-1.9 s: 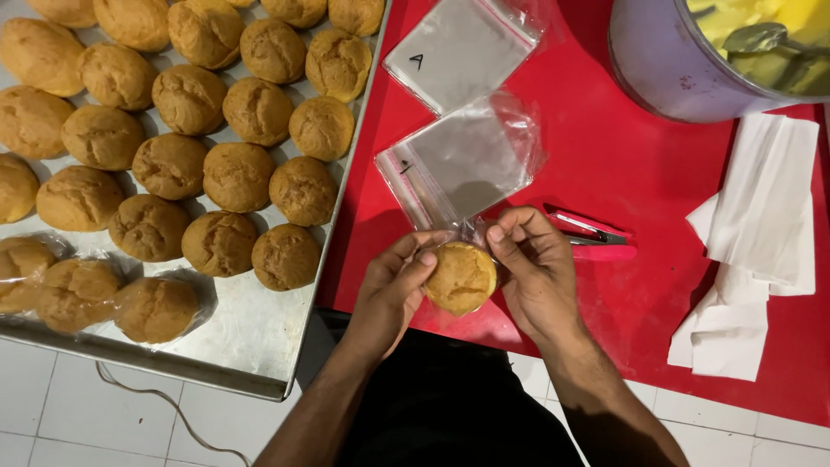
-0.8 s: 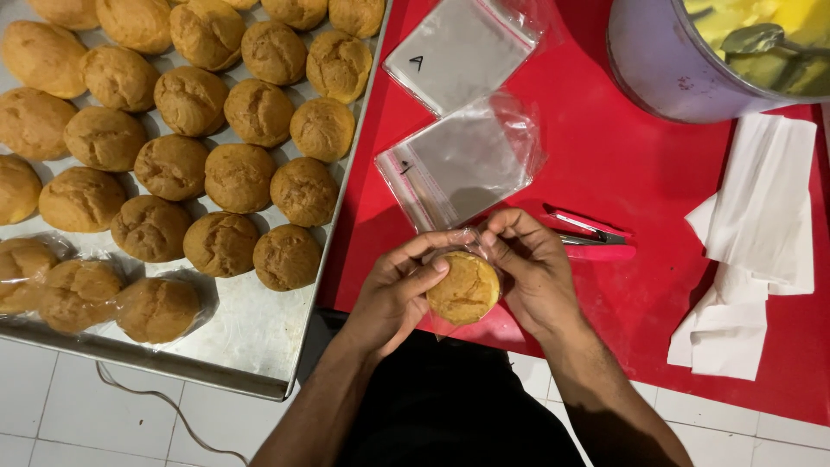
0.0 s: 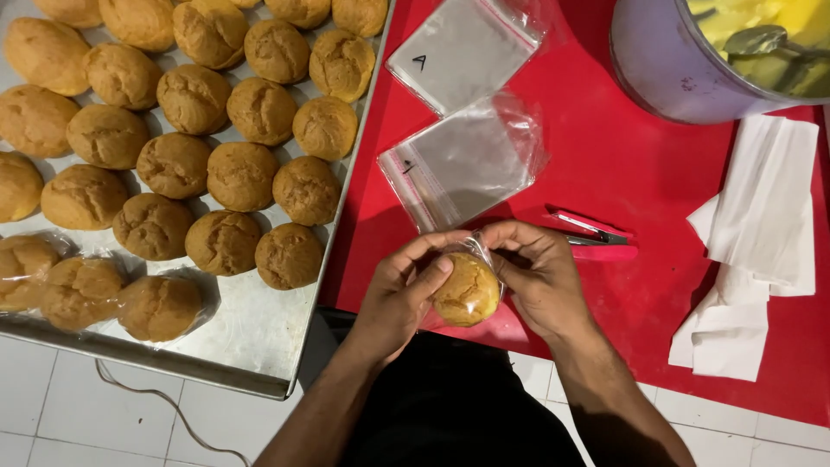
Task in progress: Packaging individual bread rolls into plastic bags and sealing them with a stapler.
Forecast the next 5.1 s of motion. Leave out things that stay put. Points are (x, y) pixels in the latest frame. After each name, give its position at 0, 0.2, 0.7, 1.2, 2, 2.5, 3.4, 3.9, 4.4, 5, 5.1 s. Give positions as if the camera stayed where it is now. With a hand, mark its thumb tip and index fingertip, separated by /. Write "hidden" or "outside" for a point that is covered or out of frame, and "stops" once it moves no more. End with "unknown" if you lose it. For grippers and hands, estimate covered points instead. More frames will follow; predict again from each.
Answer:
bread roll in clear plastic bag: (466, 288) (458, 280) (447, 276) (446, 278) (467, 244) (475, 226) (446, 258) (452, 275) (454, 283) (454, 290) (456, 291)
left hand: (455, 262)/(471, 233) (446, 255)/(460, 231) (440, 249)/(448, 227) (441, 250)/(454, 228) (453, 310)/(412, 231) (452, 258)/(443, 253) (431, 235)/(432, 216) (431, 242)/(432, 242) (438, 247)/(436, 249) (454, 249)/(448, 245) (456, 249)/(452, 248)
right hand: (474, 254)/(477, 240) (495, 247)/(477, 236) (474, 273)/(484, 244) (474, 274)/(475, 244) (505, 242)/(506, 223) (504, 234)/(501, 226) (480, 246)/(487, 236) (482, 241)/(496, 241) (479, 241)/(498, 243) (470, 246)/(491, 249) (468, 249)/(490, 248)

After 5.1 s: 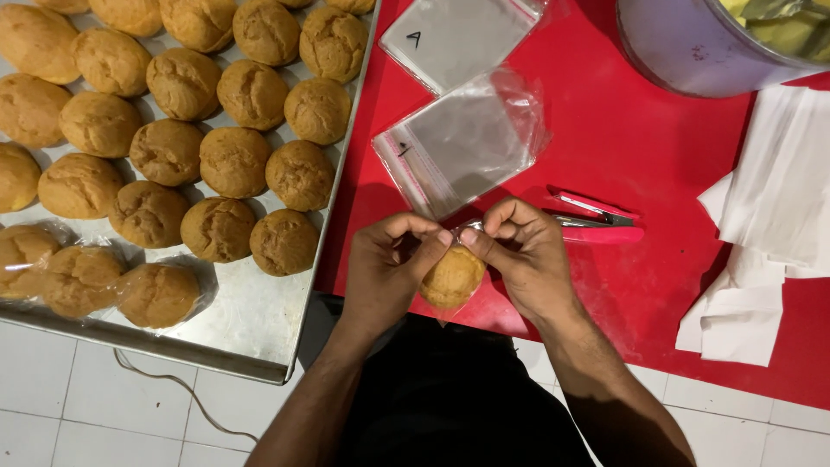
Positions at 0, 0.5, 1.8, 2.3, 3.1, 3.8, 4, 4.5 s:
bread roll in clear plastic bag: (451, 275) (453, 278) (447, 263) (440, 261) (443, 264) stops
left hand: (451, 232)/(447, 231) (449, 235)/(447, 235) (417, 230)/(435, 233) (407, 229)/(429, 228) (413, 229)/(431, 242) stops
right hand: (464, 233)/(487, 232) (463, 232)/(486, 233) (475, 215)/(492, 216) (471, 217)/(479, 211) (468, 223)/(491, 206) (464, 227)/(482, 214) stops

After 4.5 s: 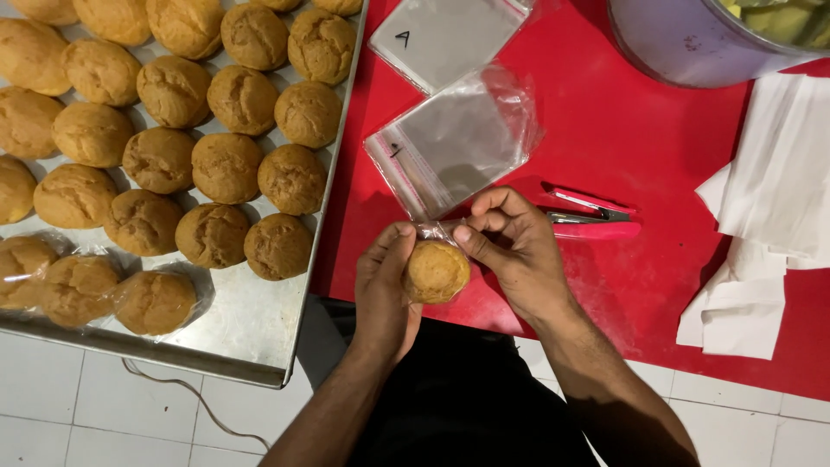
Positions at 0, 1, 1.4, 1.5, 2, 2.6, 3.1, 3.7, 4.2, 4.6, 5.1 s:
bread roll in clear plastic bag: (437, 270) (421, 289) (429, 304) (427, 303) (430, 299) (431, 302) (432, 301) (432, 302) (431, 301) (426, 302) (422, 290)
pink stapler: (593, 215) (563, 233) (511, 285) (511, 284) (501, 299) (502, 295) (502, 296) (503, 298) (501, 300) (501, 302) (565, 210)
left hand: (410, 229)/(420, 242) (423, 237)/(423, 259) (437, 257)/(441, 280) (436, 257)/(439, 282) (449, 253)/(450, 275) (454, 256)/(458, 275) (457, 254)/(458, 278) (459, 253)/(461, 276) (457, 252)/(459, 275) (454, 254)/(455, 278) (430, 240)/(425, 260)
right hand: (455, 231)/(472, 211) (539, 248)/(541, 211) (516, 274)/(482, 275) (515, 280)/(480, 283) (492, 304)/(464, 297) (488, 300)/(468, 297) (486, 300)/(469, 301) (485, 307)/(464, 307) (484, 308)/(470, 307) (484, 318)/(465, 310) (532, 234)/(548, 182)

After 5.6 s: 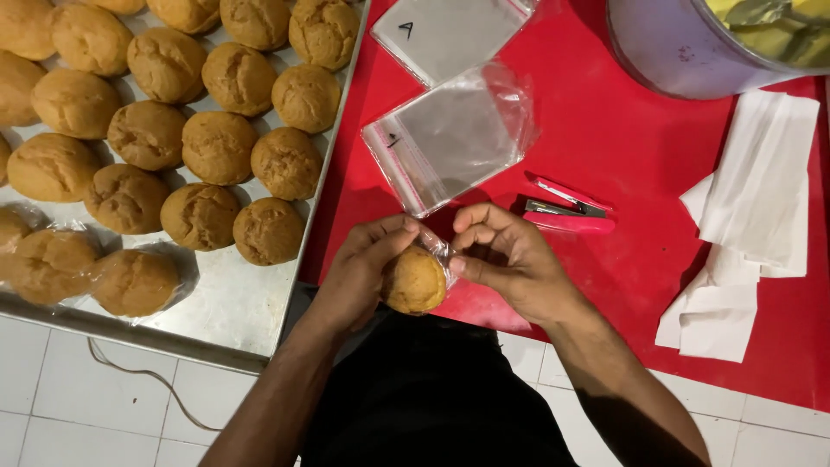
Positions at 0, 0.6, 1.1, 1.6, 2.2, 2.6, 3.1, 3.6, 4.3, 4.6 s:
bread roll in clear plastic bag: (414, 280) (425, 255) (432, 268) (409, 252) (215, 293) (191, 308) (211, 311) stops
left hand: (419, 228)/(431, 244) (443, 298)/(432, 215) (433, 324)/(435, 218) (345, 275)/(344, 260) (195, 343)/(128, 291) (194, 341)/(133, 310) (233, 335)/(135, 309) (56, 389)/outside (100, 319)/(81, 320) (85, 320)/(89, 327)
right hand: (451, 265)/(457, 234) (469, 241)/(461, 220) (469, 258)/(452, 226) (445, 256)/(432, 211) (232, 289)/(217, 248) (214, 317)/(186, 272) (261, 284)/(236, 248) (272, 281)/(244, 242) (87, 294)/(13, 286) (56, 304)/(21, 303)

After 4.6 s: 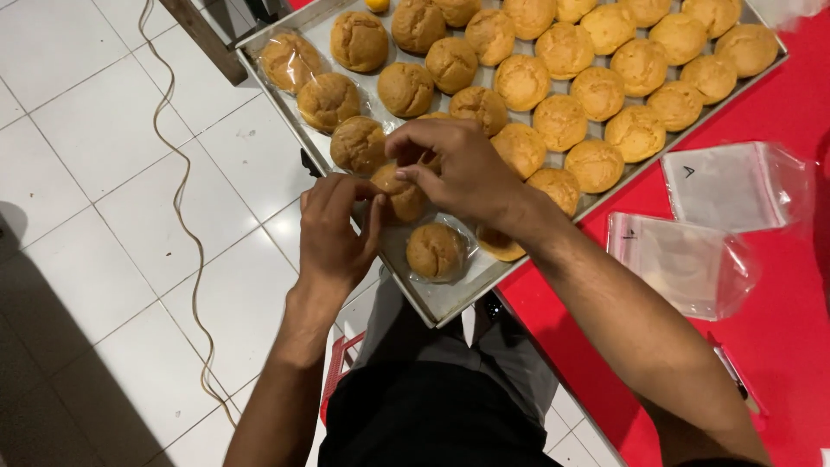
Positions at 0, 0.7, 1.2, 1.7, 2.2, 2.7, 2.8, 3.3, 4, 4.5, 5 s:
left hand: (379, 193)/(376, 199) (353, 182)/(361, 180) (341, 138)/(347, 136) (390, 194)/(373, 184) (433, 266)/(409, 237) (424, 277)/(415, 253) (413, 272)/(416, 259) (413, 268)/(411, 252) (299, 202)/(311, 195) (349, 223)/(350, 232) (433, 255)/(424, 248)
right hand: (393, 172)/(385, 157) (441, 158)/(428, 149) (354, 129)/(351, 126) (430, 172)/(410, 138) (483, 273)/(463, 222) (445, 234)/(444, 227) (447, 230)/(448, 230) (472, 272)/(452, 213) (479, 221)/(472, 187) (489, 208)/(481, 199) (508, 234)/(499, 220)

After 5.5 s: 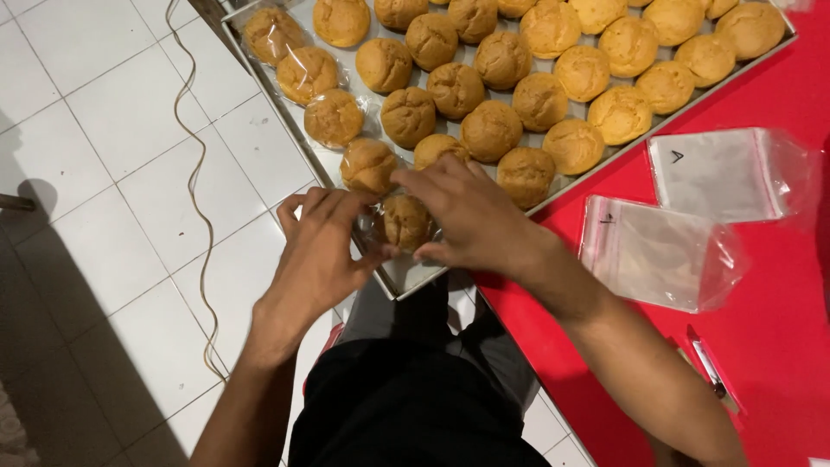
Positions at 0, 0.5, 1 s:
left hand: (388, 252)/(377, 208) (391, 254)/(386, 202) (386, 228)/(393, 197)
right hand: (422, 259)/(396, 178) (403, 250)/(387, 180) (411, 238)/(395, 168)

